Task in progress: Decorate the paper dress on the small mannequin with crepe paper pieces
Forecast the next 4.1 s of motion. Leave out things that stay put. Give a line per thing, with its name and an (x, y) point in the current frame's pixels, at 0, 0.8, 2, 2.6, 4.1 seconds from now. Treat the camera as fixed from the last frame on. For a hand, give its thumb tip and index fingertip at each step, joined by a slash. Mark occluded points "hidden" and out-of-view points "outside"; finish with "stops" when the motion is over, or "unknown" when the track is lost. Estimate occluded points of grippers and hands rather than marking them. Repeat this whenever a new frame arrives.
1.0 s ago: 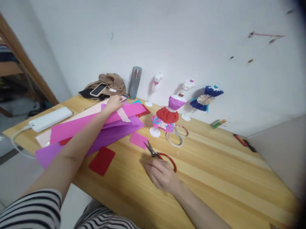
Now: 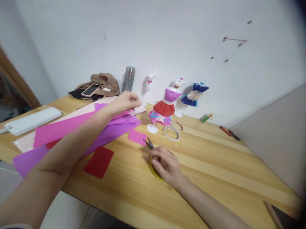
small red paper rectangle: (99, 162) (99, 162) (111, 154) (151, 133) (157, 138)
small pale pink paper strip: (138, 109) (139, 119) (106, 110) stops
left hand: (142, 105)/(139, 107) (132, 102)/(131, 106) (138, 120)/(135, 123) (153, 134)/(150, 133) (158, 138)/(158, 139)
right hand: (153, 158)/(149, 153) (147, 147)/(144, 143) (115, 151)/(117, 155) (154, 138)/(160, 142) (157, 137)/(163, 139)

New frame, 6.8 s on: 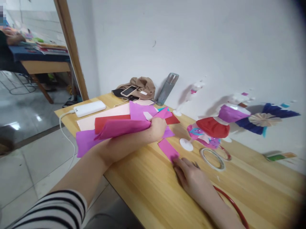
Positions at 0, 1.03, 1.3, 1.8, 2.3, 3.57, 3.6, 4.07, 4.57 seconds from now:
small pale pink paper strip: (148, 116) (148, 119) (161, 132) (155, 120) (155, 120) (158, 118) (157, 118) (154, 117) (142, 106)
cream crepe paper rectangle: (144, 102) (144, 102) (144, 102) (146, 103) (152, 84) (188, 166) (187, 166) (185, 167) (185, 168)
long magenta crepe paper sheet: (129, 127) (127, 128) (127, 121) (134, 124) (134, 124) (120, 125) (118, 125) (117, 122) (112, 116)
short purple crepe paper sheet: (139, 111) (153, 105) (160, 113) (154, 103) (154, 103) (154, 103) (154, 103) (151, 106) (139, 102)
small magenta paper rectangle: (168, 149) (168, 148) (168, 147) (168, 148) (170, 148) (174, 146) stops
left hand: (158, 123)/(160, 125) (144, 107)/(144, 109) (156, 130)/(154, 131) (148, 108)/(145, 110) (148, 84)/(147, 85) (155, 120)/(152, 115) (153, 121)/(149, 116) (145, 115)/(144, 115) (145, 113)/(142, 107)
right hand: (177, 166)/(172, 162) (177, 166)/(169, 158) (177, 167)/(168, 159) (177, 168)/(168, 159) (177, 167)/(168, 159) (186, 162)/(184, 165) (186, 162)/(183, 166) (183, 163)/(181, 166) (183, 163)/(180, 165)

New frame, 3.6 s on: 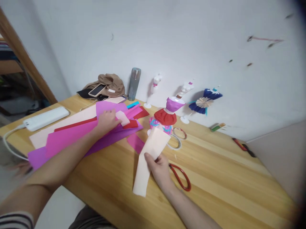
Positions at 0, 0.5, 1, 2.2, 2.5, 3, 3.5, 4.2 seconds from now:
small pale pink paper strip: (122, 118) (120, 116) (107, 107) (108, 111) stops
cream crepe paper rectangle: (149, 156) (147, 157) (146, 158) (138, 160) (143, 155) (145, 153) (145, 148) (140, 145)
long magenta crepe paper sheet: (80, 133) (80, 129) (75, 124) (78, 128) stops
short purple crepe paper sheet: (109, 107) (109, 109) (99, 106) (98, 113) stops
left hand: (121, 120)/(117, 116) (113, 116)/(113, 115) (113, 113)/(111, 107) (139, 156)/(144, 151) (143, 154)/(144, 154) (144, 159)/(145, 158) (143, 156)/(143, 157) (140, 144)/(141, 146)
right hand: (146, 153)/(146, 156) (144, 154)/(144, 157) (142, 155)/(143, 156) (140, 156)/(140, 157) (145, 151)/(147, 156) (150, 146)/(152, 152) (146, 150)/(150, 154) (142, 159)/(144, 150)

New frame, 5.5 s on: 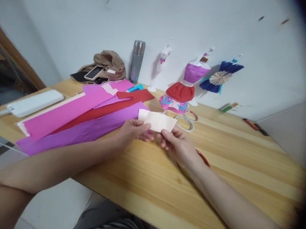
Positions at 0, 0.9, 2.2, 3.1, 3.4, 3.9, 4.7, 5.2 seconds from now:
cream crepe paper rectangle: (157, 121) (150, 129) (166, 168) (151, 158) (154, 159) (154, 156) (154, 156) (151, 154)
left hand: (158, 126)/(155, 131) (149, 115)/(150, 120) (151, 113)/(157, 129) (156, 124)/(153, 132) (158, 133)/(151, 133) (159, 133)/(154, 131) (149, 123)/(150, 127) (157, 130)/(153, 134)
right hand: (160, 130)/(159, 131) (157, 143)/(160, 146) (174, 149)/(162, 151) (159, 135)/(158, 132) (159, 135)/(157, 133) (161, 132)/(160, 131) (167, 132)/(169, 130) (167, 133)/(168, 132)

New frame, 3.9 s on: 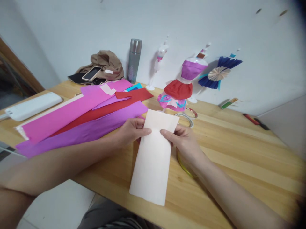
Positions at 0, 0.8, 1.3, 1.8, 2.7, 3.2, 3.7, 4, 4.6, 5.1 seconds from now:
cream crepe paper rectangle: (153, 155) (153, 155) (150, 153) (148, 155) (144, 161) (143, 163) (141, 162) (144, 154) (144, 149) (145, 142)
left hand: (158, 132)/(153, 130) (148, 122)/(149, 126) (156, 129)/(152, 133) (154, 129)/(149, 136) (155, 131)/(143, 138) unknown
right hand: (160, 131)/(159, 130) (166, 130)/(167, 128) (166, 131)/(167, 130) (158, 131)/(158, 132) (157, 134)/(157, 139) (154, 136)/(156, 142) (154, 135)/(156, 142) (158, 131)/(159, 135) (160, 125)/(160, 132) (173, 118)/(171, 127)

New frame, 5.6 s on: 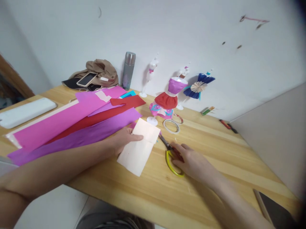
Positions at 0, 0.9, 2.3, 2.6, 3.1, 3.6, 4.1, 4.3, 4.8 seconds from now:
scissors with red and yellow handles: (170, 149) (193, 153) (165, 145) (167, 143) (169, 146) (175, 142) (174, 153) (171, 157) (171, 155)
cream crepe paper rectangle: (139, 146) hidden (139, 172) (140, 173) (141, 166) (142, 152) (139, 142) (140, 145) (142, 149)
right hand: (175, 159)/(168, 148) (200, 156)/(177, 153) (150, 147)/(158, 141) (153, 146)/(158, 138) (155, 150)/(161, 144) (171, 144)/(165, 139) (182, 152)/(167, 161) (180, 154)/(165, 166) (181, 149)/(162, 161)

